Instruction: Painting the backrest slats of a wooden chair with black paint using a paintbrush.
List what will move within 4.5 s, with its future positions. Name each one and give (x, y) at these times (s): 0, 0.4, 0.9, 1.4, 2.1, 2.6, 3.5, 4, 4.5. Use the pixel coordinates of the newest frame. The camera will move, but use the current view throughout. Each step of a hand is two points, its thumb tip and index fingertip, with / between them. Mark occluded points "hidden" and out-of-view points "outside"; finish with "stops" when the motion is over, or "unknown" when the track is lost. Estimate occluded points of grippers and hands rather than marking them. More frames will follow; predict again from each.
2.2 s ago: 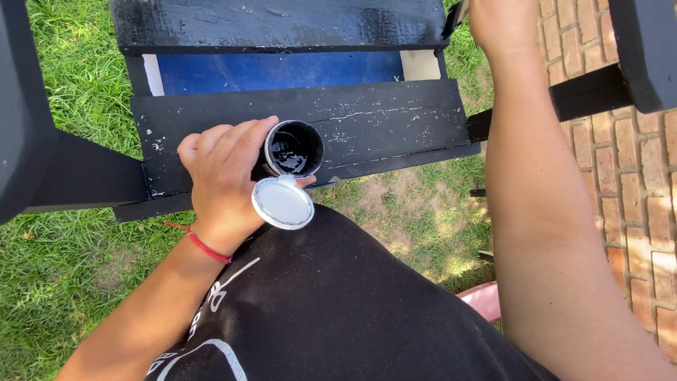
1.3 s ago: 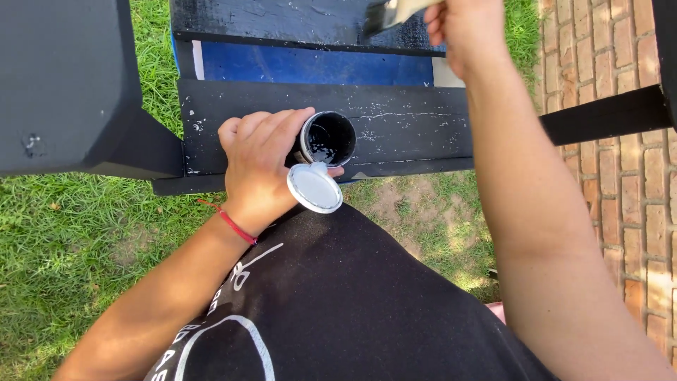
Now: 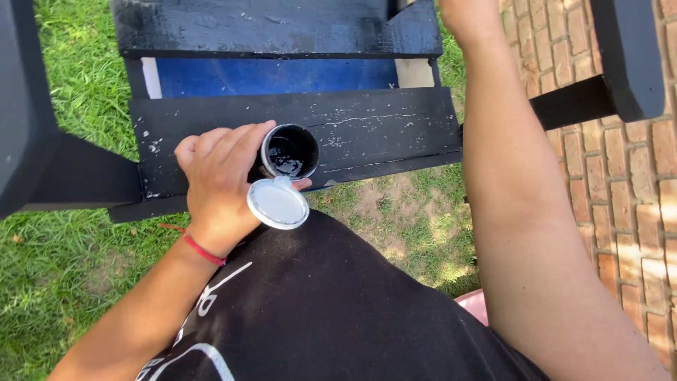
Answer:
wooden-handled paintbrush: (402, 4) (463, 21) (468, 5) (466, 10) (453, 13) (448, 27) (451, 44) (455, 49) (466, 24)
right hand: (465, 4)/(458, 7) (486, 12)/(488, 14) outside/(491, 16) outside/(479, 24) outside/(478, 18) outside (465, 21)/(465, 21) (467, 21)/(464, 37) (474, 4)/(470, 26)

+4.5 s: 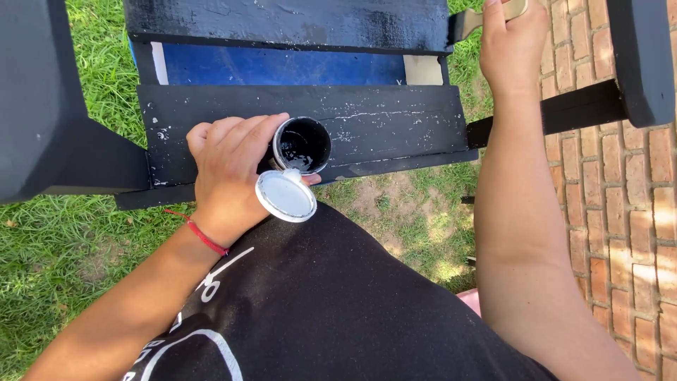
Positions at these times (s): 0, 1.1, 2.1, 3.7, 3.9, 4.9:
wooden-handled paintbrush: (478, 20) (322, 29) outside outside outside (314, 41)
left hand: (322, 183)/(288, 125) (322, 184)/(286, 125) (318, 183)/(286, 125) (320, 183)/(287, 125) (323, 189)/(289, 150) (318, 183)/(285, 128)
right hand: outside/(482, 22) (334, 5)/(331, 19) outside outside outside (324, 46)/(302, 30)

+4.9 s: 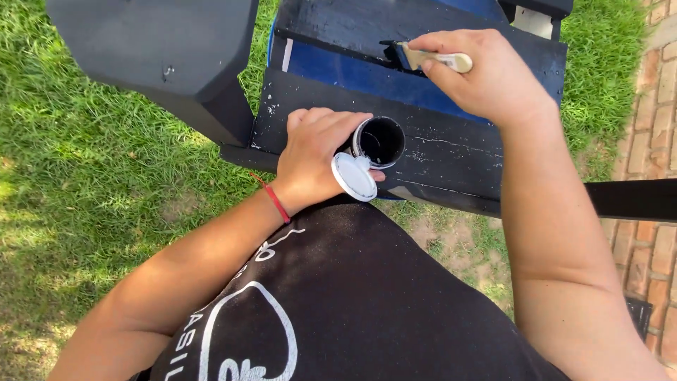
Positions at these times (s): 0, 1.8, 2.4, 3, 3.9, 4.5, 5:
wooden-handled paintbrush: (421, 58) hidden (432, 61) (439, 96) (411, 90) (420, 93) (373, 63)
left hand: (384, 181)/(371, 126) (383, 185)/(371, 127) (382, 188)/(370, 128) (381, 185)/(369, 129) (381, 186)/(371, 129) (379, 189)/(368, 134) (370, 177)/(365, 133)

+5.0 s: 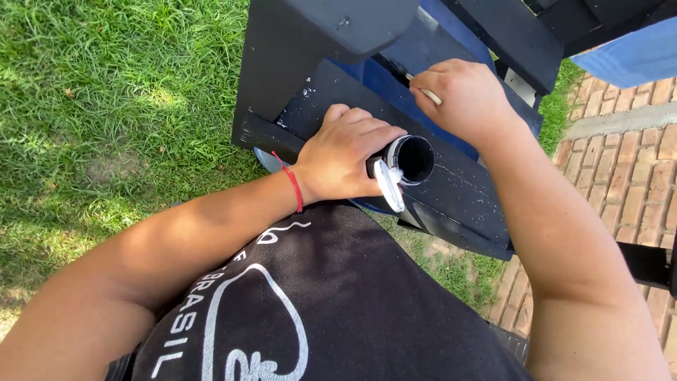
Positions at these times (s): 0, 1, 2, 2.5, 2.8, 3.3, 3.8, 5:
black paint jar with white flip lid: (402, 161) (429, 157) (426, 160) (404, 140) (383, 148) (352, 171) (339, 174) (300, 204)
wooden-handled paintbrush: (414, 81) (520, 262) (459, 200) (508, 149) (500, 91) (425, 19) (401, 9) (380, 43)
left hand: (401, 184)/(403, 142) (425, 181)/(427, 122) (424, 184)/(423, 124) (412, 177)/(402, 114) (392, 184)/(381, 118) (364, 204)/(351, 133) (353, 208)/(336, 137) (311, 238)/(288, 165)
right hand: (414, 88)/(412, 88) (520, 297)/(547, 270) (451, 207)/(461, 196) (551, 153)/(522, 161) (525, 100)/(517, 98) (453, 15)/(439, 17) outside (354, 42)/(343, 28)

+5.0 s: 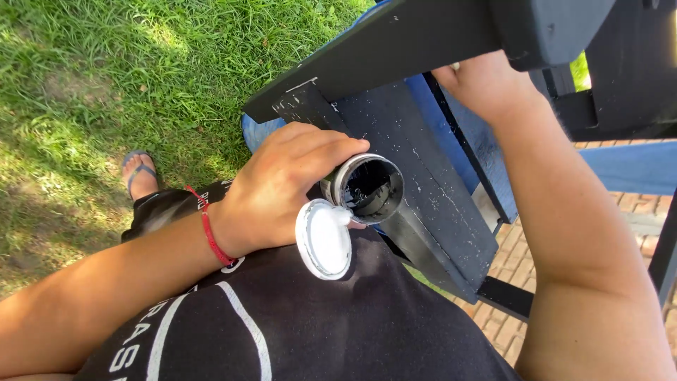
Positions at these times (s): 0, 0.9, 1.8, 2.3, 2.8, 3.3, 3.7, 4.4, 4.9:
black paint jar with white flip lid: (363, 189) (337, 201) (318, 207) (332, 209) (313, 204) (289, 197) (283, 198) (299, 210) (308, 215)
wooden-handled paintbrush: (455, 66) hidden hidden (458, 109) (456, 134) (447, 115) (466, 141) (486, 164) (458, 119)
left hand: (362, 228)/(364, 146) (345, 244)/(331, 158) (332, 253)/(314, 168) (343, 252)/(325, 170) (324, 236)/(306, 166) (298, 216)/(283, 160) (285, 207)/(275, 161) (300, 214)/(294, 174) (314, 227)/(303, 181)
right hand: (430, 56)/(428, 38) (434, 46)/(438, 49) (438, 39)/(433, 39) (463, 117)/(459, 110) (458, 145)/(456, 142) (449, 131)/(444, 122) (461, 152)/(465, 145) (476, 163)/(475, 155) (460, 130)/(455, 125)

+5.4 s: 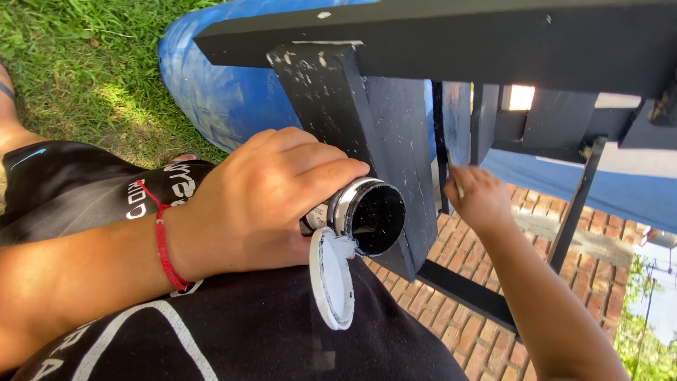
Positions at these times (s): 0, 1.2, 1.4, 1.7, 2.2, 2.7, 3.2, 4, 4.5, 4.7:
black paint jar with white flip lid: (360, 216) (371, 221) (388, 218) (408, 215) (451, 200) (457, 207) (475, 222) (429, 179) (420, 178) (419, 177)
wooden-handled paintbrush: (453, 175) (442, 141) (444, 151) (438, 137) (456, 234) (484, 315) (470, 274) (457, 240) (457, 200) (455, 195)
left hand: (365, 232)/(362, 176) (376, 241)/(376, 183) (388, 236)/(389, 178) (398, 236)/(419, 182) (438, 227)/(468, 174) (447, 216)/(473, 188) (470, 226)/(490, 200) (419, 205)/(440, 160) (410, 201)/(431, 157) (409, 201)/(429, 155)
right hand: (449, 178)/(449, 169) (440, 164)/(439, 159) (438, 172)/(440, 168) (432, 159)/(433, 151) (456, 241)/(459, 240) (491, 336)/(484, 321) (465, 275)/(471, 270) (456, 245)/(457, 247) (459, 204)/(452, 205) (456, 198)/(450, 200)

